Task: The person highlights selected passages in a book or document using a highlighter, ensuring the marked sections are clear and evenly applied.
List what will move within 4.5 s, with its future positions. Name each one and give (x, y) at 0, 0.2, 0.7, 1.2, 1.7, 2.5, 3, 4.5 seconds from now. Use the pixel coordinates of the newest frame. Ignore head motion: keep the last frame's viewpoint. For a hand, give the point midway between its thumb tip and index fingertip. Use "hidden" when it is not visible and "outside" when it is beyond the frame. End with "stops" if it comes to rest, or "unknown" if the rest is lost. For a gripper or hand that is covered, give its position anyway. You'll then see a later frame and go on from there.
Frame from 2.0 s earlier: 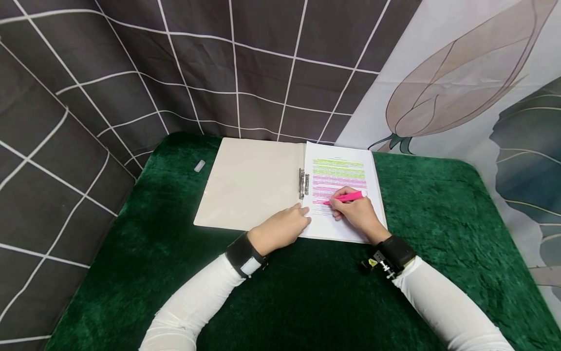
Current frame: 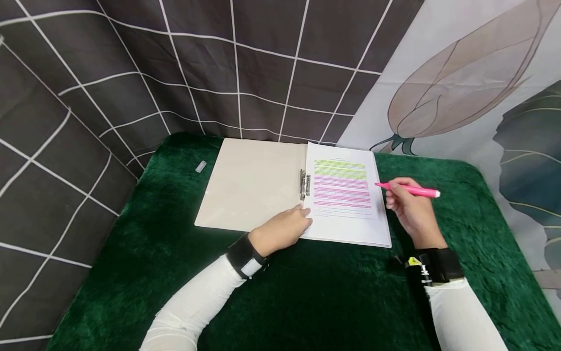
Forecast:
pink highlighter: (409, 190) (427, 192) (438, 199) (436, 203) stops
left hand: (312, 226) (312, 226) (312, 226) (313, 228) (322, 230) (388, 239) (390, 238) (398, 226)
right hand: (395, 184) (415, 184) (432, 191) stops

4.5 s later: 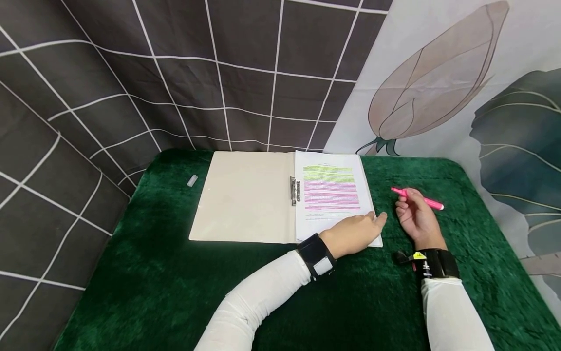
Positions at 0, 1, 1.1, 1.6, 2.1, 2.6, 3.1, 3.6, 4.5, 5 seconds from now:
highlighted paper sheet: (332, 195) (332, 194) (332, 193) (331, 188) (322, 189) (301, 188) (278, 186) (270, 187) (269, 195) (272, 195)
left hand: (386, 224) (388, 224) (387, 223) (359, 206) (319, 208) (292, 216) (263, 219) (244, 216) (238, 220) (250, 192)

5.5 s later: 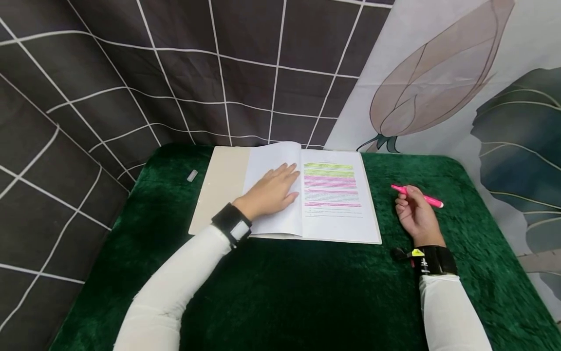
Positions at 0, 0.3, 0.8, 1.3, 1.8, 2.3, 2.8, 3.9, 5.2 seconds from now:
pink highlighter: (418, 196) (418, 196) (418, 196) (417, 196) (395, 181) (363, 174) (334, 180) (326, 186) (327, 186)
left hand: (302, 183) (306, 192) (299, 194) unknown
right hand: (414, 188) (414, 189) (413, 189) (410, 188) (384, 175) (351, 171) (325, 179) (315, 189) (316, 190)

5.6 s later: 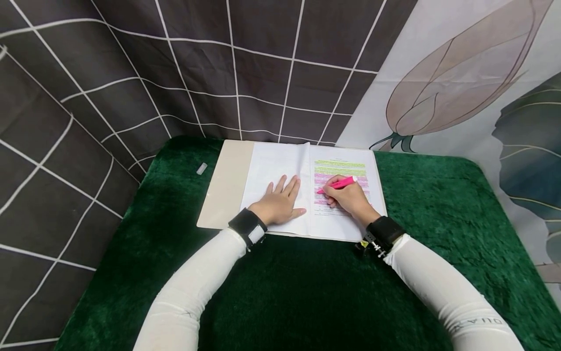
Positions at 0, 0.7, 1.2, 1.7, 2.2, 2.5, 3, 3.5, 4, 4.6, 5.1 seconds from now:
pink highlighter: (338, 185) (341, 186) (343, 185) (345, 186) (348, 186) (348, 186) (351, 186) (354, 186) (355, 187) stops
right hand: (328, 189) (332, 189) (333, 189) (335, 189) (338, 190) (339, 189) (341, 189) (343, 190) (344, 190) stops

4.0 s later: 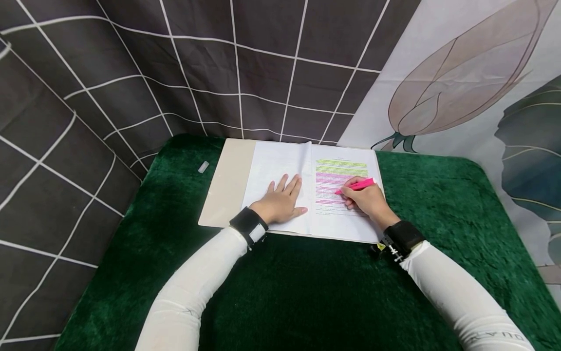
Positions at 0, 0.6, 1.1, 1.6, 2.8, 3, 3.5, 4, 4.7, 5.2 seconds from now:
pink highlighter: (357, 186) (360, 187) (361, 187) (364, 186) (367, 188) (368, 187) (370, 187) (373, 188) stops
right hand: (346, 189) (349, 189) (350, 190) (352, 190) (356, 191) (356, 190) (358, 190) (360, 190) stops

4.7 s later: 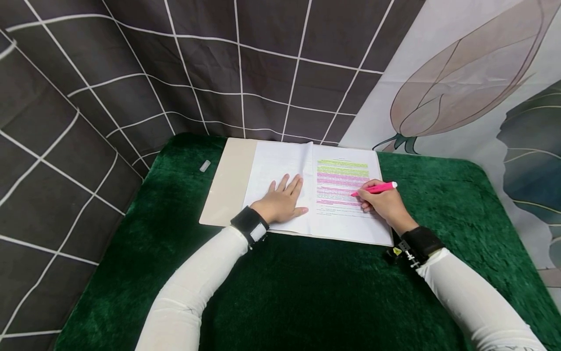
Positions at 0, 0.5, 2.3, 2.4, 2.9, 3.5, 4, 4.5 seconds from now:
pink highlighter: (376, 189) (378, 189) (386, 191) (386, 191) (389, 191) (392, 192) (394, 192) (398, 193)
right hand: (364, 191) (365, 191) (373, 192) (373, 192) (375, 193) (379, 193) (381, 193) (384, 193)

